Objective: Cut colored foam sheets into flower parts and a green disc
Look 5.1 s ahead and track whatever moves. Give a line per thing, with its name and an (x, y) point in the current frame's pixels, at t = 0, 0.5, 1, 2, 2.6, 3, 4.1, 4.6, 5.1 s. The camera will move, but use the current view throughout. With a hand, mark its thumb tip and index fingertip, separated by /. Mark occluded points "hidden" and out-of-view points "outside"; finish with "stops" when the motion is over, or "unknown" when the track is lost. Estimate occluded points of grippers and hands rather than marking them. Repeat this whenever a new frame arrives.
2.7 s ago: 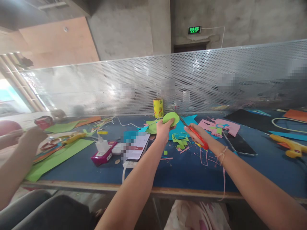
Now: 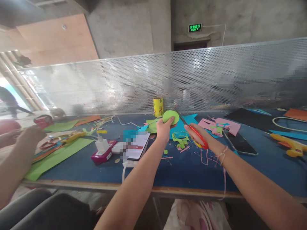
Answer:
red-handled scissors: (196, 134) (194, 134) (195, 132) (196, 128) (194, 133) (193, 135) (190, 135) stops
green foam disc: (171, 118) (167, 116) (170, 118) (184, 128) (177, 123) (174, 121) (173, 120) (173, 120) (170, 119)
left hand: (175, 117)/(173, 118) (172, 115)/(169, 116) (173, 116)/(171, 117) (183, 130)/(183, 129) (181, 123)/(178, 122) (177, 121)/(174, 121) (177, 119)/(174, 119) (177, 119)/(174, 119) (174, 118)/(172, 117)

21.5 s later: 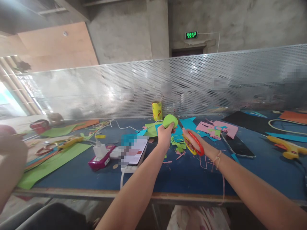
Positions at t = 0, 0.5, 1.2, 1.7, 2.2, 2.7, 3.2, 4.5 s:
red-handled scissors: hidden hidden (194, 136) (202, 145) stops
green foam disc: (170, 122) (170, 122) (168, 123) (175, 127) (183, 132) (188, 130) (193, 133) (173, 132)
left hand: (174, 123)/(174, 125) (174, 123)/(173, 124) (172, 123)/(171, 124) (173, 128)/(175, 128) (180, 129)/(181, 133) (174, 133)/(175, 131) (170, 142)/(172, 137) (169, 134)/(170, 129)

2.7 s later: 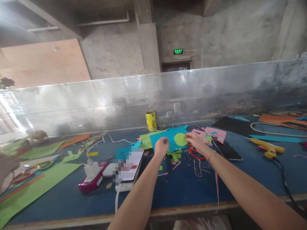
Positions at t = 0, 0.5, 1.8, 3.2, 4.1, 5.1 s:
red-handled scissors: (195, 153) (195, 153) (195, 151) (194, 150) (193, 134) (193, 132)
green foam disc: (181, 139) (187, 141) (168, 142) (175, 153) stops
small jagged blue foam sheet: (125, 152) (125, 152) (125, 152) (130, 149) (180, 139) (178, 137)
left hand: (169, 142)/(169, 140) (166, 153)/(167, 147) (164, 144)/(165, 139) (150, 134)/(149, 134) (174, 139)/(170, 130) (175, 134)/(172, 131)
right hand: (184, 139)/(184, 138) (188, 139)/(189, 141) (192, 150)/(189, 146) (194, 153)/(192, 148) (186, 134)/(188, 133) (185, 135)/(189, 128)

